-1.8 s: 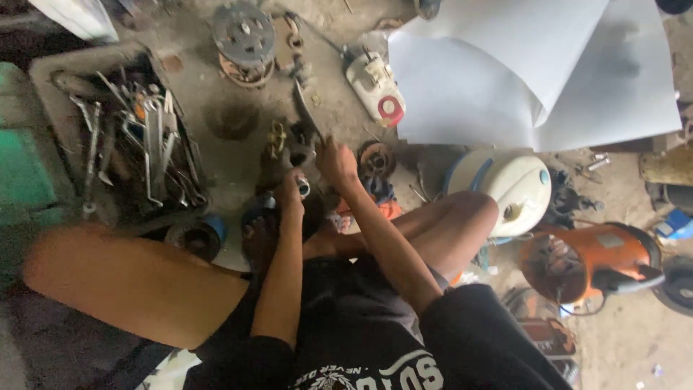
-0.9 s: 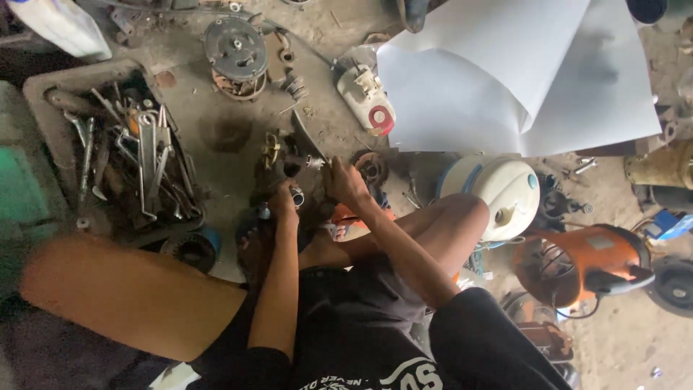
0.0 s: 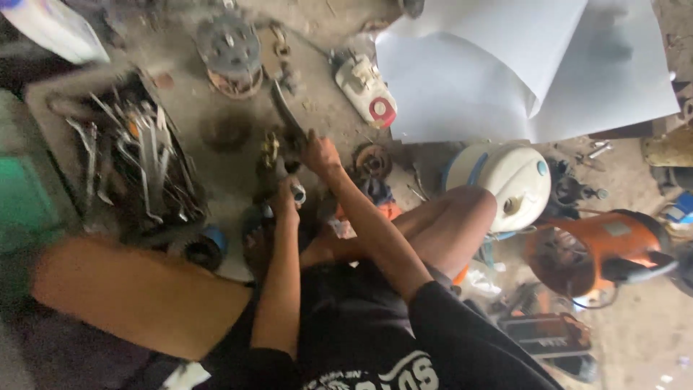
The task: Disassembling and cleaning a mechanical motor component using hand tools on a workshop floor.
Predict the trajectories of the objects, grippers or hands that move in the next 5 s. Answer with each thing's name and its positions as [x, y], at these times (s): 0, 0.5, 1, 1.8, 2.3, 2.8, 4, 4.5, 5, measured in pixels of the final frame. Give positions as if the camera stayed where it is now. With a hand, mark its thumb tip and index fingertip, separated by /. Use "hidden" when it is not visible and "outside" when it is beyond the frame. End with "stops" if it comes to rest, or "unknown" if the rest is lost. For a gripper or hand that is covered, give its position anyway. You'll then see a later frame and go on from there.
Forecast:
wire brush with yellow handle: [295, 126] [303, 136] [303, 143] [297, 117] [301, 126] [297, 131] [297, 131] [305, 133] [307, 139]
right hand: [306, 144]/[309, 132] [313, 156]/[319, 157] [312, 161]/[318, 158] [307, 143]/[314, 138] [312, 142]/[317, 146] [308, 145]/[313, 147] [306, 147]/[315, 142] [309, 151]/[318, 153] [310, 159]/[320, 163]

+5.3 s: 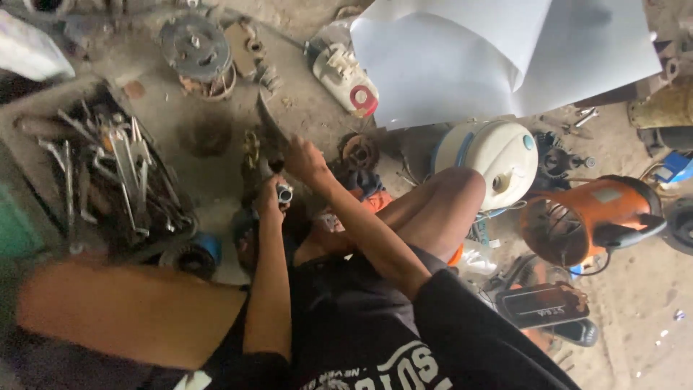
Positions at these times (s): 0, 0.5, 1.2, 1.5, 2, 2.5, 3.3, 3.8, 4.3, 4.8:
wire brush with yellow handle: [279, 131] [274, 127] [283, 149] [260, 124] [260, 124] [275, 131] [266, 121] [270, 126] [267, 119] [285, 148]
right hand: [287, 152]/[294, 147] [283, 152]/[293, 148] [297, 170]/[302, 171] [280, 135]/[285, 129] [273, 156]/[282, 145] [289, 150]/[290, 154] [278, 140]/[287, 138] [277, 138]/[289, 138] [284, 148]/[292, 148] [293, 164]/[305, 165]

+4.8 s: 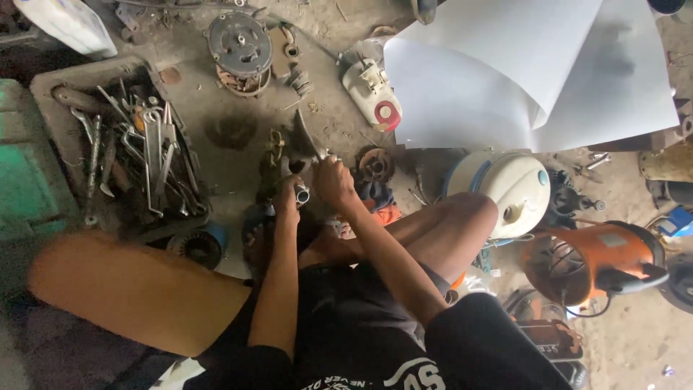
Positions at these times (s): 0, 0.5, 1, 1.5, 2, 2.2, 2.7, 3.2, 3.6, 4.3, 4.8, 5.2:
wire brush with yellow handle: [313, 149] [307, 147] [318, 155] [375, 165] [381, 168] [381, 163] [407, 162] [407, 162] [407, 162] [394, 174] [383, 165] [371, 163]
metal pump housing with motor rotor: [295, 163] [290, 160] [290, 158] [296, 155] [276, 141] [290, 145] [273, 141] [245, 148] [238, 153] [251, 154] [284, 150] [292, 149]
orange, navy and grey rag: [378, 202] [378, 202] [378, 202] [378, 202] [378, 202] [378, 202] [343, 180] [318, 203] [370, 194] [340, 140] [339, 133] [339, 133]
left hand: [297, 176]/[293, 181] [296, 180]/[293, 184] [296, 179]/[293, 182] [296, 177]/[289, 174] [294, 178]/[281, 174] [302, 180]/[269, 161] [285, 171]/[261, 165] [262, 185]/[255, 182] [256, 187]/[247, 186] [263, 170]/[257, 173] [292, 165]/[283, 165] [290, 151]/[281, 154]
right hand: [315, 166]/[326, 168] [318, 164]/[325, 170] [321, 170]/[332, 175] [371, 183]/[377, 180] [352, 183]/[355, 180] [356, 175]/[359, 182] [338, 153]/[333, 151] [309, 169]/[304, 168] [370, 167]/[366, 168] [368, 173]/[374, 158] [363, 181]/[380, 169] [361, 178]/[373, 169]

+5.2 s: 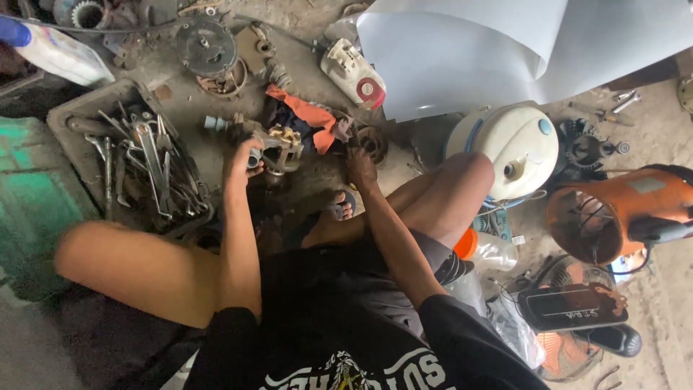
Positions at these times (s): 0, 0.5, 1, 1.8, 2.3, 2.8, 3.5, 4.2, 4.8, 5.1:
wire brush with yellow handle: [351, 145] [354, 148] [352, 146] [376, 157] [386, 158] [378, 135] [359, 117] [333, 121] [345, 130] [295, 164]
metal pump housing with motor rotor: [265, 143] [257, 145] [256, 146] [256, 144] [252, 140] [251, 142] [253, 148] [240, 160] stops
orange, navy and grey rag: [306, 119] [306, 119] [306, 119] [320, 132] [333, 136] [333, 120] [314, 113] [308, 129] [151, 181] [147, 198]
left hand: [262, 145]/[257, 150] [202, 141]/[218, 151] [255, 171]/[250, 150] [261, 161]/[254, 150] [262, 146]/[251, 154] [258, 144]/[259, 152] [261, 151]/[259, 165] [295, 132]/[282, 117] [118, 194]/[101, 170] [119, 222]/[111, 221]
right hand: [351, 163]/[363, 152] [356, 162]/[377, 151] [358, 146]/[367, 150] [382, 169]/[391, 153] [407, 180]/[409, 159] [407, 160]/[405, 151] [394, 141]/[379, 133] [382, 147]/[370, 147] [375, 163]/[377, 136] [320, 192]/[312, 164]

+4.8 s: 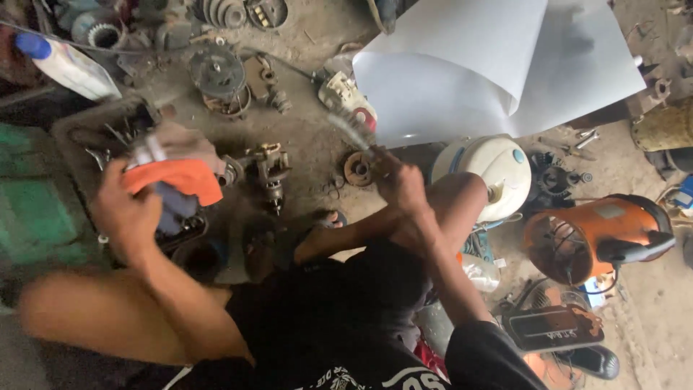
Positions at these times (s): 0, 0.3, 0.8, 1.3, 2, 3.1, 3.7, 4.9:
wire brush with yellow handle: [364, 145] [316, 172] [272, 172] [268, 169] [271, 171] [261, 132] [278, 152] [276, 147]
metal pump housing with motor rotor: [262, 169] [262, 169] [260, 168] [255, 156] [257, 152] [257, 141] stops
orange, navy and grey rag: [173, 180] [156, 200] [166, 206] stops
left hand: [146, 188]/[135, 163] [129, 220]/[121, 219] [235, 174]/[224, 166] [226, 165]/[219, 155] [236, 139]/[233, 144] [237, 140]/[233, 133] stops
right hand: [383, 180]/[386, 156] [329, 204]/[324, 177] [283, 201]/[285, 198] [280, 204]/[272, 175] [280, 198]/[275, 168] [269, 166]/[266, 136] [287, 181]/[281, 151] [282, 175]/[280, 151]

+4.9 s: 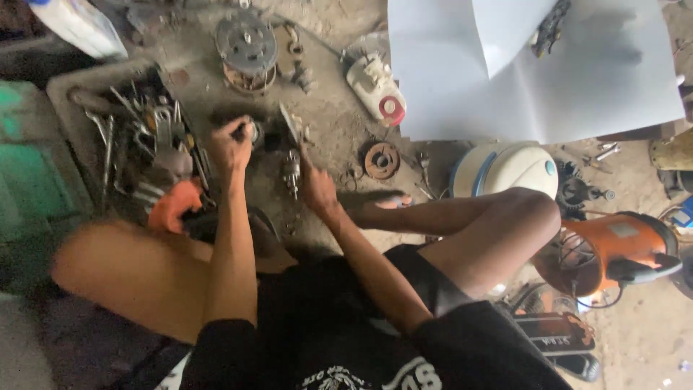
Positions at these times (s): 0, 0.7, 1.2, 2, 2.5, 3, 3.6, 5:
wire brush with yellow handle: [299, 145] [278, 124] [294, 134] [295, 155] [295, 160] [300, 169] [293, 171] [290, 176]
metal pump housing with motor rotor: [279, 143] [272, 139] [274, 142] [273, 146] [273, 148] [275, 153] [273, 153] [267, 155]
right hand: [305, 177]/[302, 150] [287, 164]/[284, 130] [307, 173]/[299, 138] [306, 197]/[302, 160] [306, 191]/[301, 162] [309, 199]/[306, 181] [305, 203]/[299, 168] [305, 203]/[295, 176]

